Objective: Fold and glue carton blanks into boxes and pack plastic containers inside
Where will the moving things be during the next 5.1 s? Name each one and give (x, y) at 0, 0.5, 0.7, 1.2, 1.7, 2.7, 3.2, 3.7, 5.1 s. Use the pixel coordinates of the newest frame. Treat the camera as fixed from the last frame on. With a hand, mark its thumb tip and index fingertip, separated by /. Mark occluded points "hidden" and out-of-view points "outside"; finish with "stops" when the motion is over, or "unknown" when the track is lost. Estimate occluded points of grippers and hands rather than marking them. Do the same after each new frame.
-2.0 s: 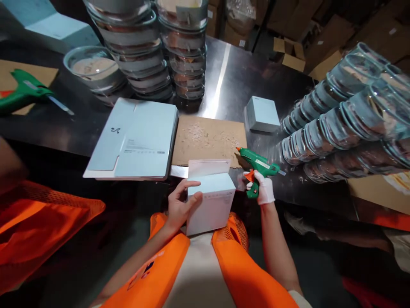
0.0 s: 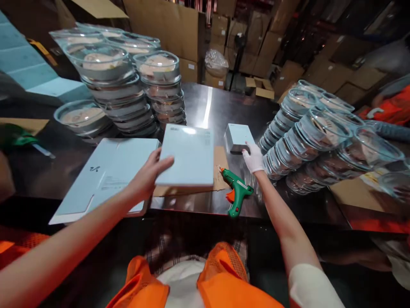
green hot glue gun: (238, 187) (238, 187) (238, 187) (238, 187) (238, 187) (238, 187) (238, 187) (238, 187) (209, 220)
light blue carton box: (187, 157) (225, 131) (228, 132) (228, 133) (225, 130) stops
light blue carton box: (240, 138) (250, 137) (251, 137) (251, 135) (248, 135) stops
light blue carton box: (109, 175) (109, 175) (109, 175) (109, 175) (122, 175) (176, 256) (210, 223) (202, 229) (197, 223)
left hand: (176, 156)/(172, 150) (224, 120)/(220, 120) (230, 128)/(228, 126) (235, 142)/(235, 135) (109, 165)/(86, 166) (173, 273)/(183, 222) (186, 238)/(180, 216) (190, 249)/(181, 224) (191, 220)/(188, 211)
right hand: (241, 150)/(242, 144) (248, 147)/(249, 142) (248, 145)/(251, 141) (247, 144)/(251, 137) (263, 197)/(258, 198) (216, 236)/(190, 261) unknown

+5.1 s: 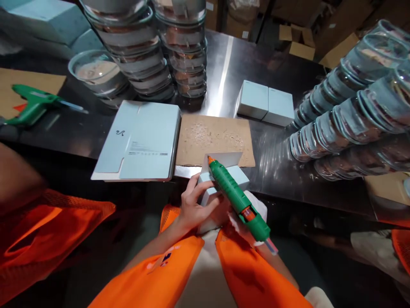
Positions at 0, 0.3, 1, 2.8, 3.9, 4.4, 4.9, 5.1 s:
green hot glue gun: (237, 197) (257, 192) (261, 165) (311, 208) stops
light blue carton box: (218, 195) (218, 195) (213, 198) (229, 211) (296, 126) (346, 141) (283, 165) (254, 165)
round clear plastic container with blue lid: hidden hidden outside outside hidden hidden outside (344, 150)
left hand: (218, 194)/(216, 185) (217, 195)/(213, 185) (206, 195)/(200, 185) (211, 226)/(215, 186) (274, 128)/(293, 132) (321, 134)/(326, 146) (280, 198)/(264, 156) (255, 187)/(236, 157)
right hand: (226, 208)/(233, 208) (244, 204)/(248, 201) (271, 167)/(269, 175) (264, 206)/(249, 200) unknown

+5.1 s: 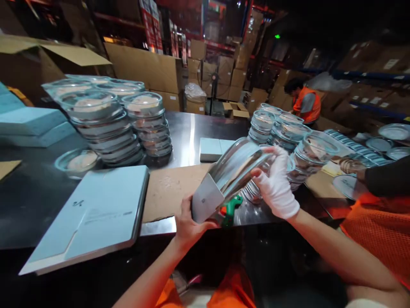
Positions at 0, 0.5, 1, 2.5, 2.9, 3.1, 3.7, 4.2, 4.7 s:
green hot glue gun: (231, 206) (231, 206) (231, 206) hidden hidden (226, 215) (219, 194) stops
light blue carton box: (211, 197) (201, 207) (187, 220) (189, 232) (184, 229) (187, 230) (182, 237) (184, 239) (184, 239)
right hand: (257, 165)/(261, 148) (230, 207)/(227, 201) (208, 207)/(221, 191) unknown

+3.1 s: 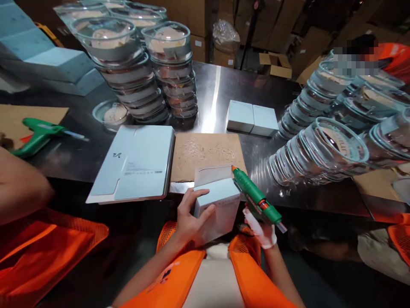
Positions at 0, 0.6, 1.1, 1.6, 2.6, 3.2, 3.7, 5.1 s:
green hot glue gun: (256, 197) (250, 173) stops
light blue carton box: (218, 205) (213, 212) (215, 216) (215, 215) (219, 112) (212, 113) stops
light blue carton box: (136, 163) (136, 163) (136, 163) (136, 163) (136, 163) (136, 163) hidden (217, 209)
left hand: (211, 204)/(208, 194) (204, 205)/(201, 195) (204, 203)/(196, 188) (203, 204)/(198, 189) (216, 115)/(210, 104) (208, 136)/(207, 125) unknown
right hand: (244, 210)/(246, 208) (255, 178)/(256, 182) (247, 208)/(228, 192) (229, 196)/(224, 190) (248, 127)/(253, 119) (252, 136)/(261, 124) (255, 197)/(254, 183) (235, 219)/(238, 191)

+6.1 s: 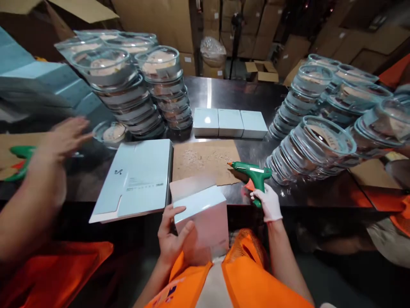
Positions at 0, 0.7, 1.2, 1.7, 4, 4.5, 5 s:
green hot glue gun: (254, 174) (235, 216) hidden hidden hidden (269, 190) (269, 190)
light blue carton box: (201, 221) (216, 215) (215, 215) (212, 220) (274, 164) (230, 184) (224, 186)
round clear plastic container with blue lid: (327, 138) (327, 138) (327, 138) (327, 138) (400, 115) (227, 174) hidden
left hand: (190, 218)/(184, 210) (215, 212)/(211, 203) (206, 213)/(201, 205) (201, 215)/(196, 206) (268, 186)/(248, 158) (211, 203)/(202, 179) (210, 204)/(203, 192)
right hand: (252, 187)/(256, 187) (230, 225)/(236, 230) unknown

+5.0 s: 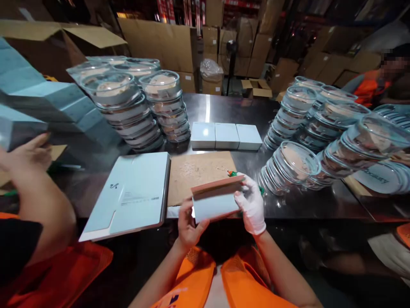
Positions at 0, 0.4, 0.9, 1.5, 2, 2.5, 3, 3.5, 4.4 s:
green hot glue gun: (236, 175) (249, 189) (261, 186) (224, 229) (253, 203) (240, 188) stops
light blue carton box: (218, 199) (217, 200) (205, 216) (212, 215) (210, 223) (212, 228) (211, 235) (203, 226) (249, 128)
left hand: (204, 219)/(197, 206) (207, 221)/(201, 206) (198, 217)/(190, 207) (207, 221)/(203, 212) (204, 223)/(197, 214) (200, 225)/(195, 215) (199, 223)/(192, 210) (185, 209)/(183, 208) (115, 190)/(106, 190)
right hand: (232, 193)/(237, 183) (250, 194)/(253, 202) (250, 202)/(257, 200) (219, 238)/(226, 241) (240, 215)/(241, 214) (241, 190)/(242, 191) (234, 227)/(221, 211) (247, 232)/(244, 189) (261, 116)/(259, 119)

